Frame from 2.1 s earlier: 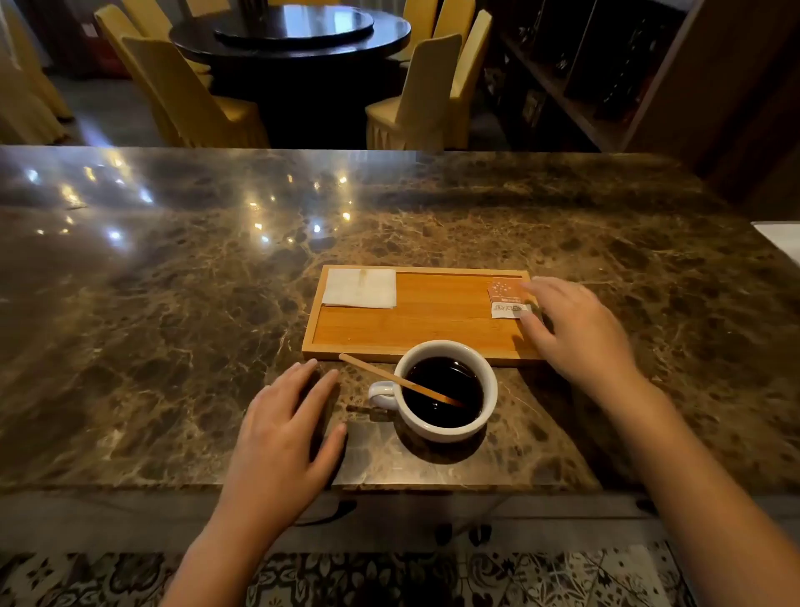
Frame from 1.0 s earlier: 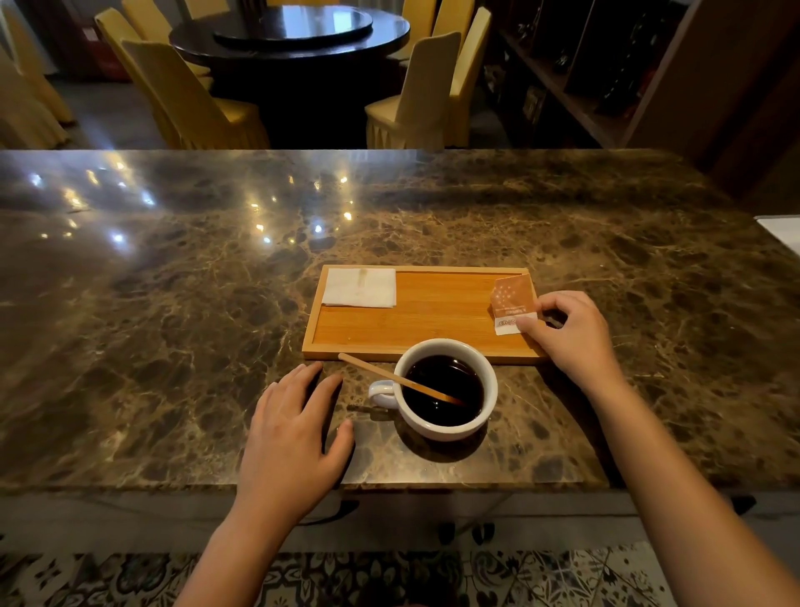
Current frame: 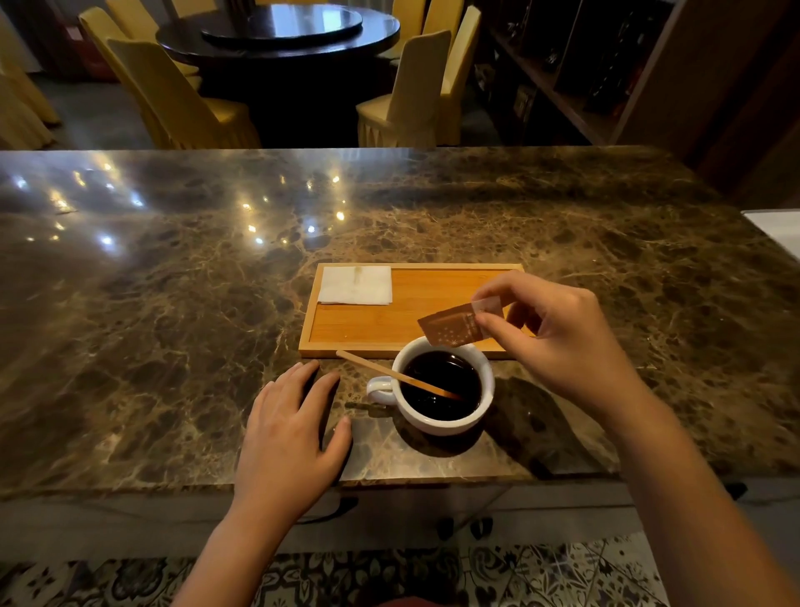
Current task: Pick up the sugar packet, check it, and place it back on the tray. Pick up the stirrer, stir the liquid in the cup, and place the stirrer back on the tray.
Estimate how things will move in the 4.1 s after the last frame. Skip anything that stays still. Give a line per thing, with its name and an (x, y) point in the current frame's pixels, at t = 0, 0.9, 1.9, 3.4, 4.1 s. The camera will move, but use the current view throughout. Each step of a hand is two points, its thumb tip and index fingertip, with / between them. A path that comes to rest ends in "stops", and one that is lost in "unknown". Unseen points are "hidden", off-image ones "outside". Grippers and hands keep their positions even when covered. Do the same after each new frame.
orange and white sugar packet: (459, 324) (472, 319) (506, 292) (497, 295) (497, 295)
wooden stirrer: (398, 374) (398, 374) (398, 374) (398, 374) (484, 348)
right hand: (477, 316)/(470, 302) (496, 307)/(494, 312) (520, 296)/(527, 292) (339, 364)/(348, 331) (484, 326)/(476, 324)

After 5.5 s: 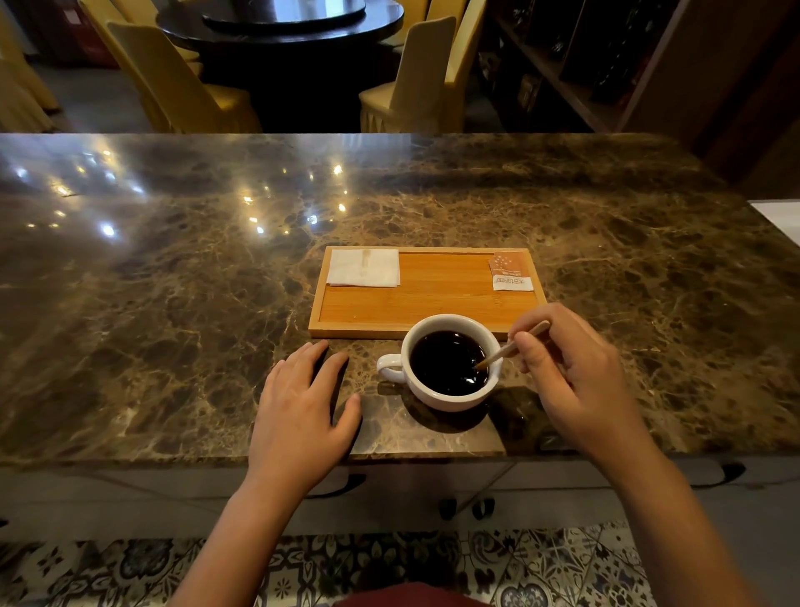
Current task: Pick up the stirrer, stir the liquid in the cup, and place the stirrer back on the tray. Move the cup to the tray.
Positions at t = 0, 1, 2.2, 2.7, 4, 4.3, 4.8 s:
wooden stirrer: (511, 347) (474, 351) (513, 236) (379, 228) (374, 293) stops
left hand: (355, 394)/(341, 356) (355, 393)/(341, 355) (355, 394)/(341, 356) (355, 392)/(342, 354) (358, 393)/(344, 353) (357, 394)/(342, 355) (393, 359)/(407, 355)
right hand: (520, 333)/(506, 341) (490, 337)/(474, 340) (536, 194)/(527, 186) (392, 218)/(379, 206) (501, 317)/(500, 294) (548, 379)/(558, 351) (547, 383)/(557, 356)

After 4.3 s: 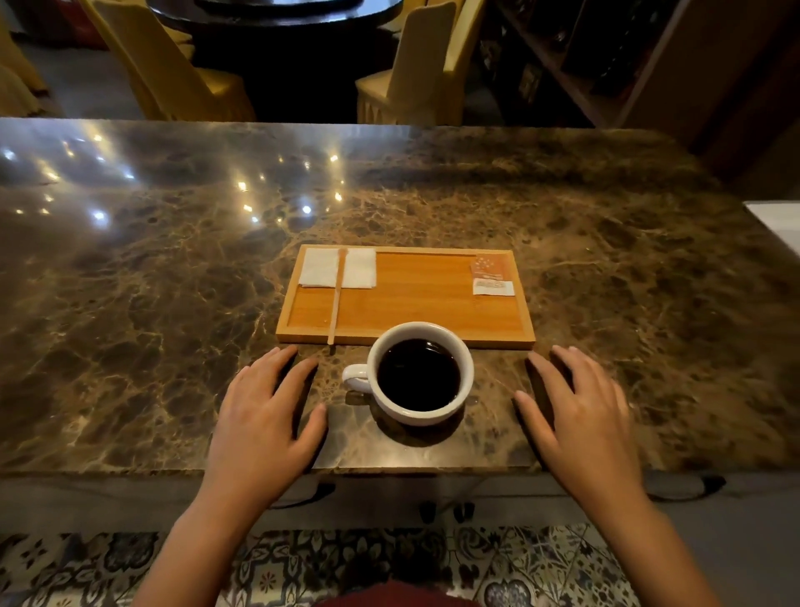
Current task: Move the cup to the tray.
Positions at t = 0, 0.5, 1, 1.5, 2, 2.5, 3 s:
white coffee cup: (420, 373) (419, 372) (420, 372) (415, 355) (431, 253) stops
left hand: (323, 404)/(310, 361) (358, 370)/(374, 365) (366, 369)/(366, 392) (359, 353)/(368, 381) (375, 247)/(387, 267) (387, 246)/(398, 260) (387, 248)/(395, 264)

